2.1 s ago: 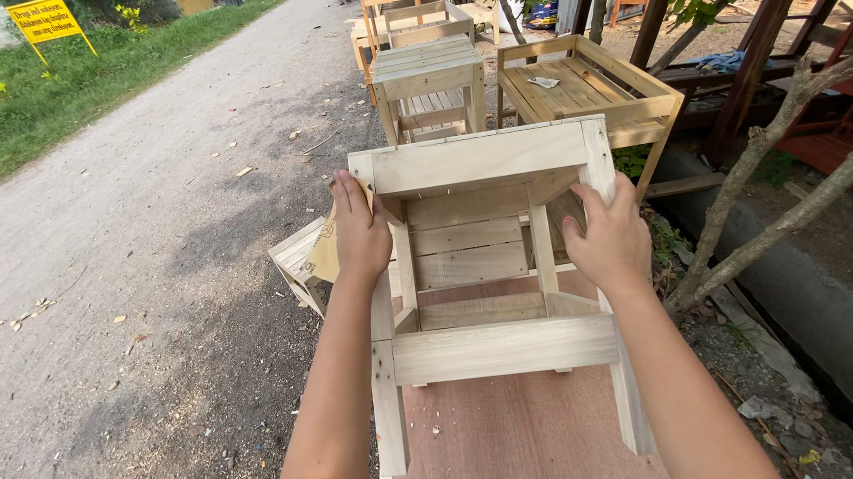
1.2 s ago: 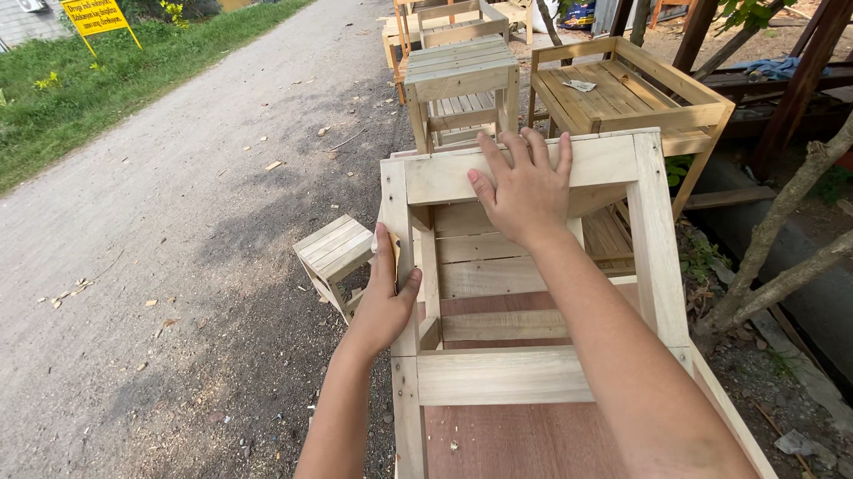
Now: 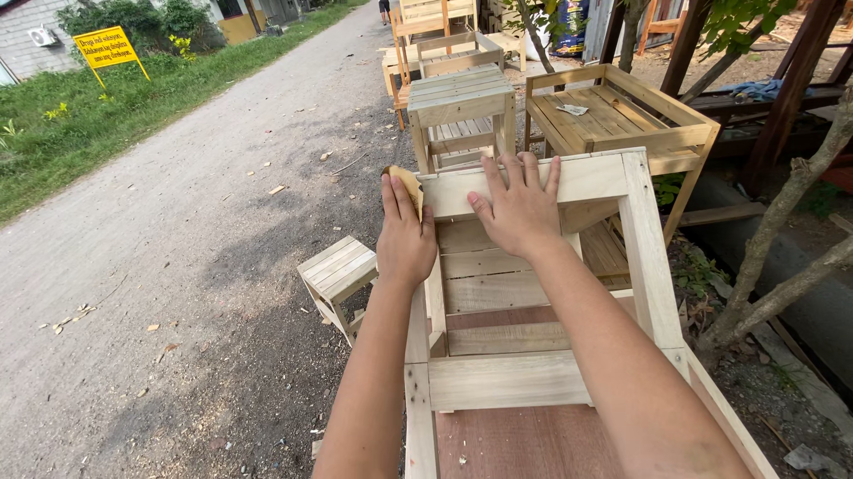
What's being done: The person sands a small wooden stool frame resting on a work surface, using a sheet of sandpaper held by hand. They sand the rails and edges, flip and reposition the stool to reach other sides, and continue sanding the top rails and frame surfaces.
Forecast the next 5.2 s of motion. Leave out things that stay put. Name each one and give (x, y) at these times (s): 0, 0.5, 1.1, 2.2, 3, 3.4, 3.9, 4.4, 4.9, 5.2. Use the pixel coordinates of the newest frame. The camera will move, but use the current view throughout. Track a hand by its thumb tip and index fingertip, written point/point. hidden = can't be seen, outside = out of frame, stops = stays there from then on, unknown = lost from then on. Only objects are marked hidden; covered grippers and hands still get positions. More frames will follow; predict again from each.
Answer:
small pale wooden stool: (522, 283) (530, 290) (529, 287) (535, 282) (549, 273) (549, 272) (551, 272) (555, 268) stops
yellow and black sandpaper sheet: (405, 196) (417, 198) (410, 251) (415, 261) (423, 251) (424, 255) (423, 256) (419, 264) (444, 284) (432, 251)
left hand: (428, 205)/(390, 174) (440, 208)/(404, 180) (464, 255)/(433, 218) (470, 281)/(441, 254) (484, 271)/(459, 239) (483, 272)/(457, 244) (477, 272)/(452, 261) (479, 263)/(458, 238) (490, 289)/(466, 246) (476, 267)/(460, 237)
right hand: (471, 194)/(488, 154) (479, 204)/(497, 167) (482, 207)/(498, 169) (490, 202)/(499, 165) (515, 318)/(525, 287) (530, 319)/(543, 317) (532, 321)/(547, 331) (531, 316)/(545, 329) (540, 319)/(553, 332) (539, 321)/(552, 334)

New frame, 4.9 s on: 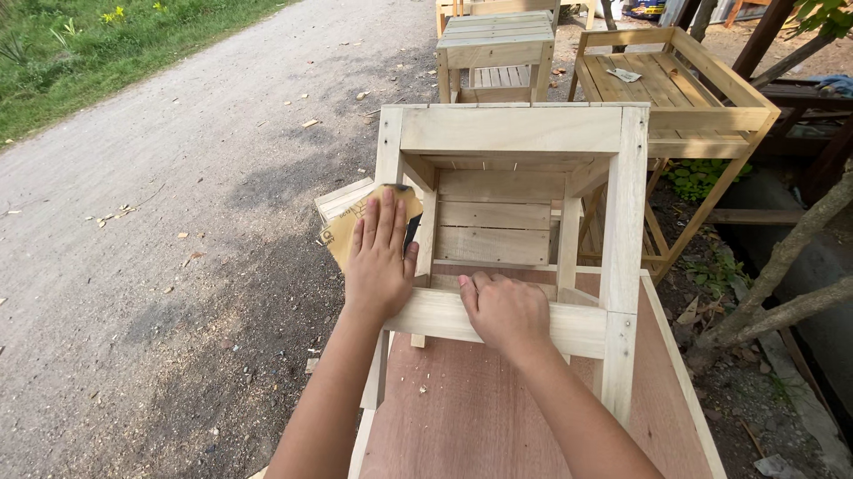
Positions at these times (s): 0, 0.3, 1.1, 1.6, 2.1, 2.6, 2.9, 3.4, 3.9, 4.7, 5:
small pale wooden stool: (498, 233) (499, 233) (497, 230) (501, 231) (503, 230) (509, 229) (513, 232) (524, 233) (526, 238) (521, 236) (518, 236)
yellow and black sandpaper sheet: (367, 226) (369, 193) (382, 219) (387, 187) (381, 180) (390, 182) (387, 260) (416, 297) (424, 283) (422, 293) (426, 287)
left hand: (414, 239)/(397, 192) (410, 217)/(404, 185) (402, 250)/(396, 237) (409, 231)/(395, 221) (413, 215)/(411, 187) (402, 208)/(393, 172) (428, 294)/(420, 264) (458, 307)/(443, 274) (471, 312)/(456, 273) (469, 297)/(456, 276) (470, 293)/(454, 274)
right hand: (462, 278)/(480, 296) (464, 281)/(482, 298) (463, 279)/(484, 290) (469, 281)/(487, 293) (467, 279)/(485, 292) (471, 281)/(485, 296) (474, 281)/(489, 299) (487, 277)/(502, 299) (504, 277)/(514, 290) stops

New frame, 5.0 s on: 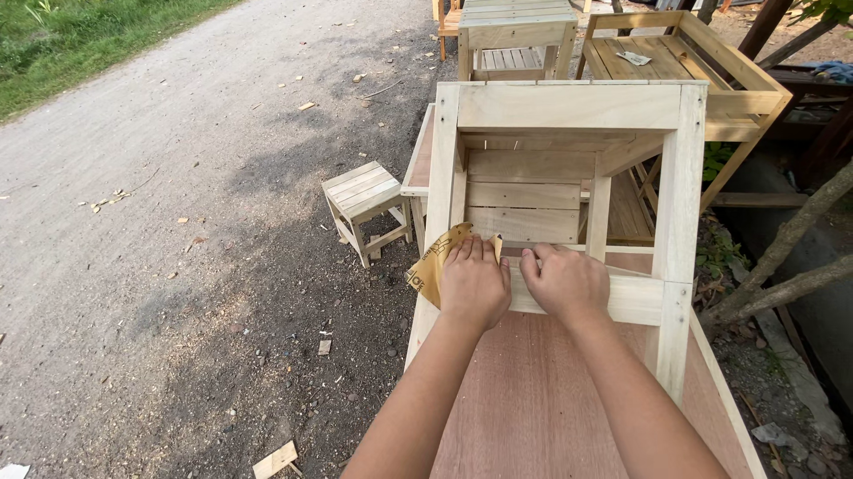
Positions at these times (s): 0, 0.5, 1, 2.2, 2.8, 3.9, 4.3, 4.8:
small pale wooden stool: (544, 208) (539, 207) (535, 205) (521, 200) (522, 202) (514, 200) (519, 198) (522, 202)
yellow and black sandpaper sheet: (448, 262) (436, 271) (419, 198) (409, 262) (412, 225) (382, 346) (377, 330) (380, 345)
left hand: (496, 268)/(477, 248) (494, 277)/(480, 250) (450, 234)/(442, 193) (472, 273)/(464, 246) (437, 253)/(422, 212) (424, 356)/(407, 310) (421, 349)/(403, 307) (427, 355)/(404, 312)
right hand: (527, 250)/(538, 263) (525, 250)/(535, 272) (521, 251)/(533, 269) (511, 244)/(521, 255) (515, 244)/(522, 260) (496, 233)/(506, 253) (495, 235)/(506, 261) (496, 235)/(507, 261)

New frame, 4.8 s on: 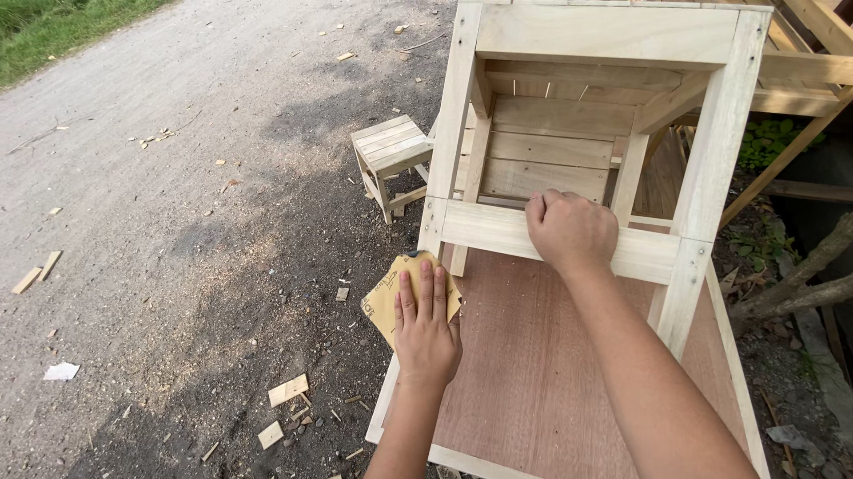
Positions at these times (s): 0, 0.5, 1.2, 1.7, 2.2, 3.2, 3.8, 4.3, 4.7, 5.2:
yellow and black sandpaper sheet: (409, 294) (420, 270) (441, 226) (450, 215) (457, 207) (501, 222) (527, 221) (528, 224) (510, 223) (463, 159)
left hand: (454, 309)/(435, 265) (432, 261)/(416, 230) (494, 241)/(485, 205) (519, 221)/(508, 193) (519, 214)/(501, 213) (551, 238)/(549, 214) (580, 239)/(583, 221) (568, 236)/(562, 227) (536, 238)/(535, 218) (505, 187)/(502, 153)
right hand: (537, 196)/(545, 224) (545, 199)/(550, 230) (559, 206)/(565, 226) (560, 202)/(563, 227) (557, 206)/(564, 226) (589, 189)/(588, 200) (628, 198)/(626, 181) (634, 202)/(634, 184) (615, 194)/(621, 187) (593, 197)/(598, 205)

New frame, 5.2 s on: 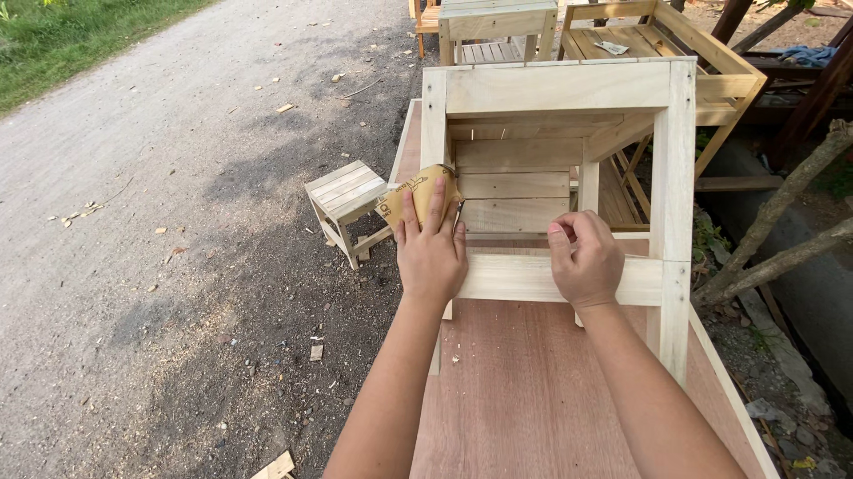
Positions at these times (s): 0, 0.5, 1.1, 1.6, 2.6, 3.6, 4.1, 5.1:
small pale wooden stool: (536, 202) (538, 202) (540, 200) (544, 219) (546, 250) (504, 272) (501, 250) (507, 203)
yellow and black sandpaper sheet: (420, 202) (442, 179) (427, 252) (398, 231) (468, 275) (480, 224) (486, 220) (511, 223)
left hand: (466, 224)/(457, 192) (460, 202)/(448, 165) (456, 283)/(445, 243) (398, 232)/(408, 231) (434, 217)/(450, 218) (436, 181)/(458, 178) (457, 171)/(470, 160) (491, 178)/(503, 180)
right hand: (552, 224)/(557, 230) (532, 237)/(542, 250) (540, 231)/(549, 253) (531, 268)/(540, 297) (494, 315)/(535, 287) (598, 357)/(607, 331) (609, 277)/(613, 274) (558, 215)/(554, 195)

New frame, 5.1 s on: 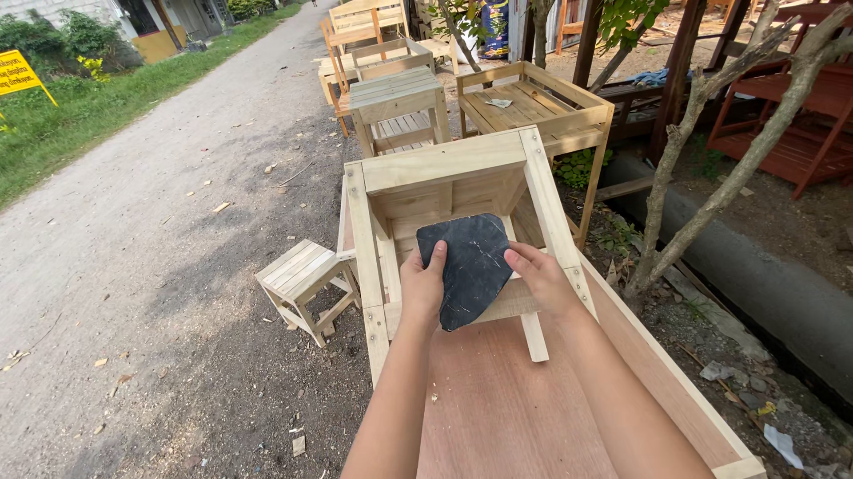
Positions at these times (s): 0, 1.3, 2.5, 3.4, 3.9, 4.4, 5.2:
yellow and black sandpaper sheet: (467, 265) (527, 149) (558, 186) (549, 176) (544, 150) (536, 135) (542, 155)
left hand: (443, 235)/(452, 235) (474, 148)/(452, 123) (473, 141)/(463, 146) (473, 142)/(461, 150) stops
right hand: (498, 250)/(492, 236) (500, 175)/(513, 131) (520, 204)/(528, 163) (520, 196)/(530, 157) (507, 168)/(517, 131) (502, 157)/(510, 124) (495, 171)/(493, 139)

